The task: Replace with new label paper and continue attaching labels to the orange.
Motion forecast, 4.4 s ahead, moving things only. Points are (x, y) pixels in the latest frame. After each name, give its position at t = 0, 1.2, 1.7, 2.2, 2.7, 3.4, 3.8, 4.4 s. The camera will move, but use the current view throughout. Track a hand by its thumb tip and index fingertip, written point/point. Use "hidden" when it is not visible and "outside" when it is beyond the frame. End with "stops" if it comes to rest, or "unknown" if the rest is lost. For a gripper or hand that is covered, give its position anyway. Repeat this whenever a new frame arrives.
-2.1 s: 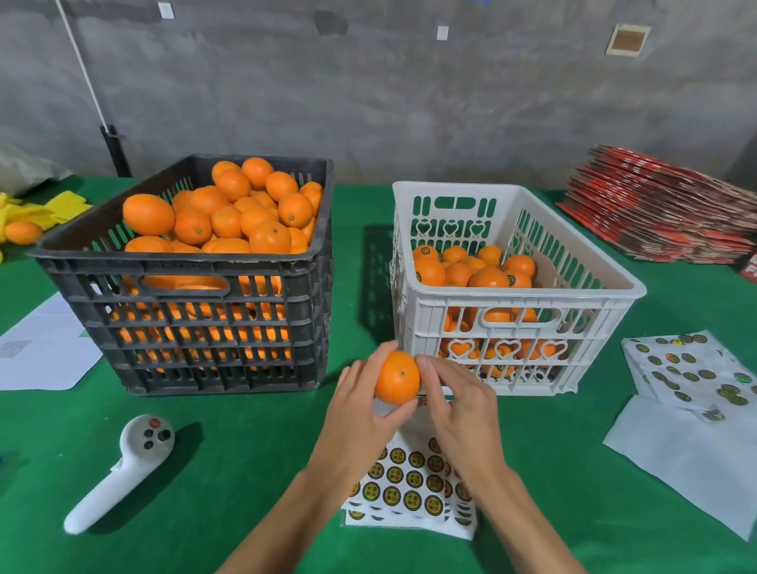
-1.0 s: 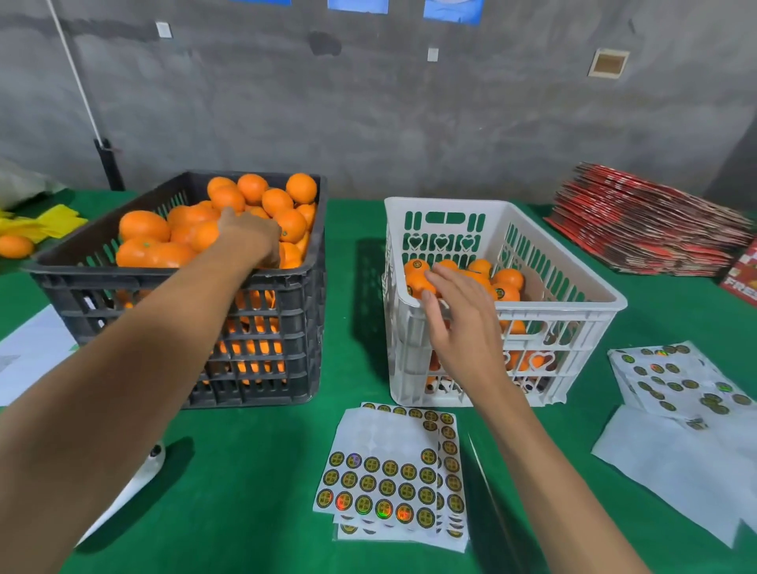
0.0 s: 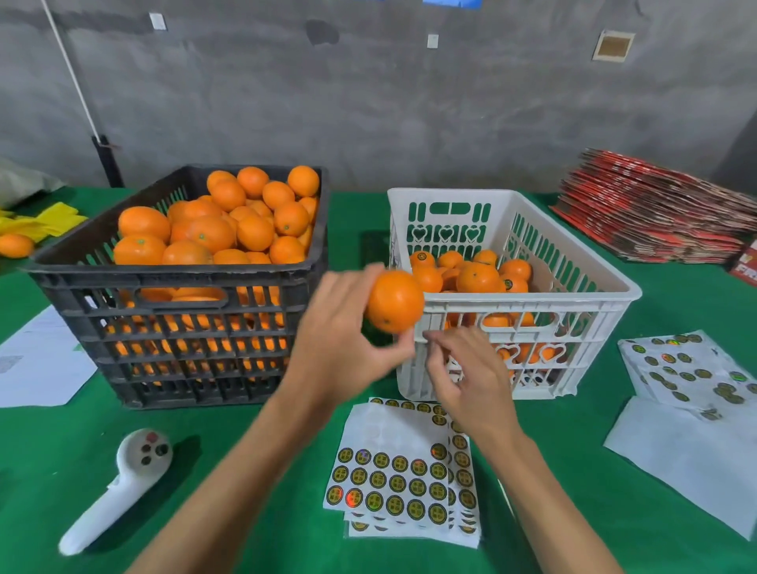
orange: (395, 301) (392, 379) (435, 254) hidden hidden hidden hidden hidden
orange: hidden hidden hidden hidden (297, 226) (381, 408) (391, 417) (394, 417)
left hand: (408, 334)/(384, 274) (420, 399)/(399, 359) (410, 295)/(406, 230) (221, 269)/(200, 256) (316, 223)/(299, 193) (397, 413)/(390, 383) (403, 430)/(405, 395) (407, 440)/(409, 396)
right hand: (437, 345)/(431, 335) (421, 369)/(414, 365) (419, 269)/(452, 234) (448, 272)/(457, 252) (458, 281)/(455, 266) (416, 430)/(412, 420) (434, 462)/(433, 432) (454, 410)/(449, 415)

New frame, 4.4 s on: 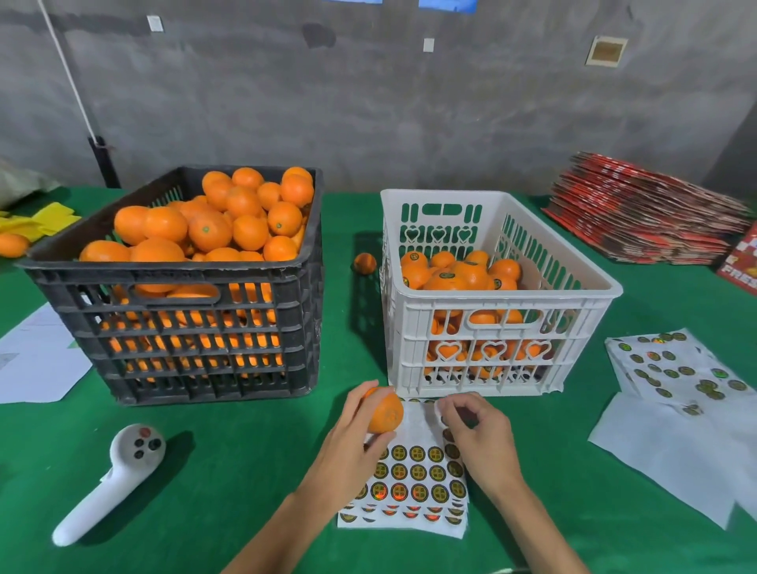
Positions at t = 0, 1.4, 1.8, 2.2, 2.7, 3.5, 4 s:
orange: hidden hidden hidden (348, 315) (365, 422) (350, 404) (346, 405)
left hand: (396, 434)/(398, 390) (201, 255)/(130, 211) (199, 231)/(171, 211) (363, 307)/(369, 293) (371, 394)/(378, 401) (335, 390)/(339, 387) (332, 390)/(335, 385)
right hand: (442, 405)/(437, 409) (452, 260)/(459, 243) (437, 270)/(433, 255) (401, 332)/(394, 321) (374, 482)/(379, 441) (370, 472)/(370, 450) (372, 452)/(369, 450)

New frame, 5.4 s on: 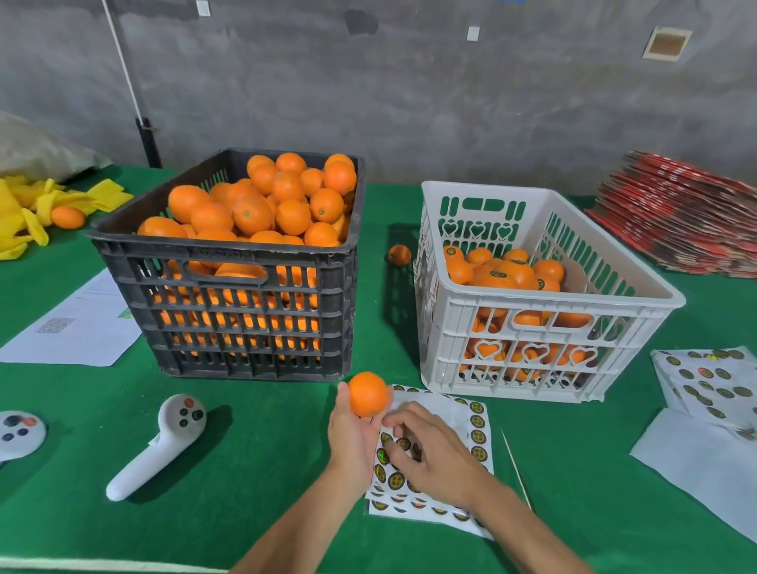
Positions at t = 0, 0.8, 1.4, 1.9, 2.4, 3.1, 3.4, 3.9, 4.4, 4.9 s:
orange: (367, 394) (351, 388) (373, 397) (371, 397) (375, 397) (375, 398) (374, 399) (376, 398) (389, 325) (498, 223)
left hand: (344, 381)/(355, 386) (328, 369)/(362, 379) (359, 375)/(366, 381) (358, 376)/(364, 382) (365, 377)/(370, 379) (365, 377)/(372, 380) (364, 377)/(372, 380) (366, 376)/(369, 378) (369, 309)/(392, 318) (377, 207)/(377, 196)
right hand: (387, 442)/(384, 426) (381, 471)/(390, 417) (376, 452)/(389, 427) (373, 444)/(396, 442) (386, 453)/(403, 456) (388, 460)/(385, 447) (386, 443)/(387, 444) (424, 384)/(420, 392) (398, 341)/(404, 312) (488, 245)/(515, 204)

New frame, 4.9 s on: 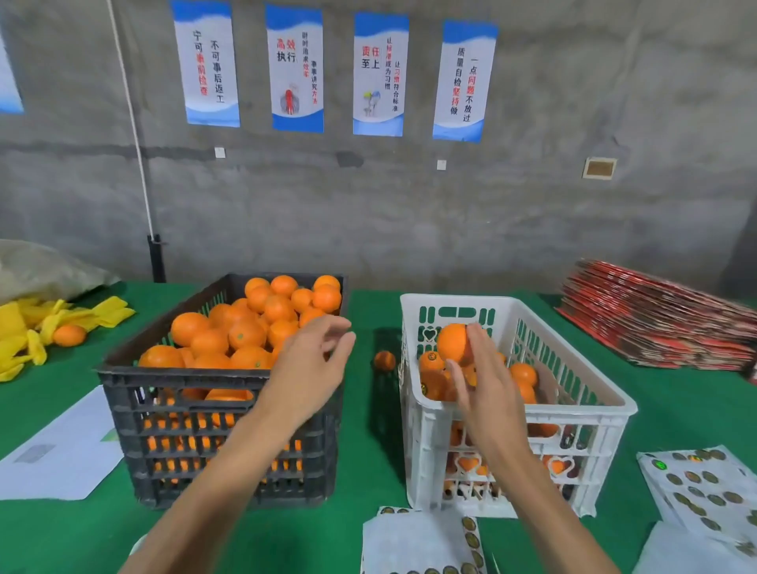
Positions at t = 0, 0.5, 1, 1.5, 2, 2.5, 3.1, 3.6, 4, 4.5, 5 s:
orange: hidden hidden (315, 343) (376, 528) (357, 534) (356, 535) (354, 536) (354, 538) (353, 537) (358, 532) (420, 392)
left hand: (352, 336)/(352, 326) (280, 365)/(247, 352) (339, 348)/(314, 313) (395, 516)/(380, 507) (349, 520)/(355, 518) (351, 523)/(356, 517) (347, 522)/(353, 517) (348, 524)/(354, 520) (347, 523)/(353, 521) (355, 512)/(359, 518) (395, 391)/(409, 399)
right hand: (450, 363)/(469, 327) (436, 379)/(430, 365) (426, 419)/(420, 407) outside/(378, 560) outside/(387, 567) outside/(386, 564) outside/(385, 573) outside outside (387, 522)/(381, 532) (411, 421)/(440, 377)

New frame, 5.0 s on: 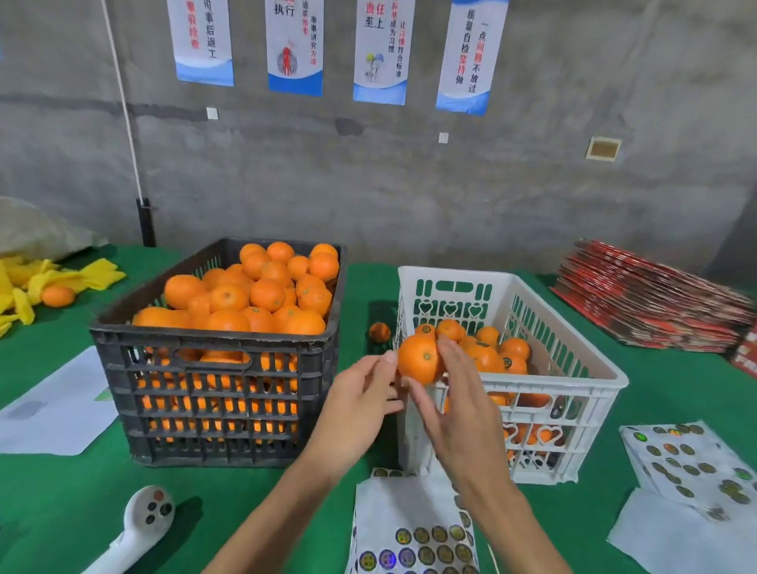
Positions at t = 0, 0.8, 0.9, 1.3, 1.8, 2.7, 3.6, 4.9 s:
orange: hidden (320, 309) (343, 339) (359, 476) (358, 487) (356, 493) (441, 330) hidden
left hand: (396, 356)/(409, 365) (335, 308)/(314, 277) (353, 344)/(338, 306) (365, 470)/(355, 441) (350, 480)/(346, 461) (349, 485)/(347, 464) (354, 323)/(362, 305) (356, 443)/(354, 413)
right hand: (410, 386)/(440, 345) (420, 395)/(415, 380) (401, 423)/(394, 410) (355, 553)/(363, 506) outside/(358, 546) (413, 490)/(404, 501) (434, 353)/(467, 320) (379, 538)/(372, 526)

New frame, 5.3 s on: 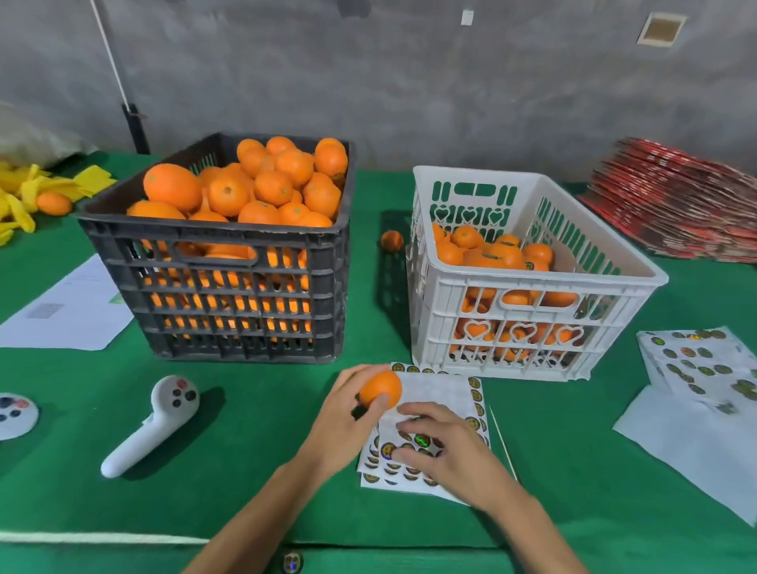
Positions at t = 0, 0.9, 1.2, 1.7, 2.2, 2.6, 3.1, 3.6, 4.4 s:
orange: (380, 389) (378, 389) (379, 391) (376, 386) (426, 268) (480, 227) hidden hidden hidden
orange: hidden hidden hidden hidden hidden hidden hidden (355, 263) (373, 384)
left hand: (391, 397)/(390, 363) (394, 416)/(378, 362) (398, 427)/(380, 364) (385, 413)/(380, 363) (422, 303)/(421, 237) (311, 187)/(305, 173) (283, 227)/(274, 201) (369, 284)/(360, 239) (379, 387)/(370, 362)
right hand: (396, 451)/(396, 425) (395, 455)/(397, 425) (395, 437)/(397, 435) (425, 383)/(417, 390) (419, 285)/(444, 249) (480, 238)/(485, 217) (460, 257)/(456, 244) (415, 323)/(407, 311) (373, 463)/(373, 441)

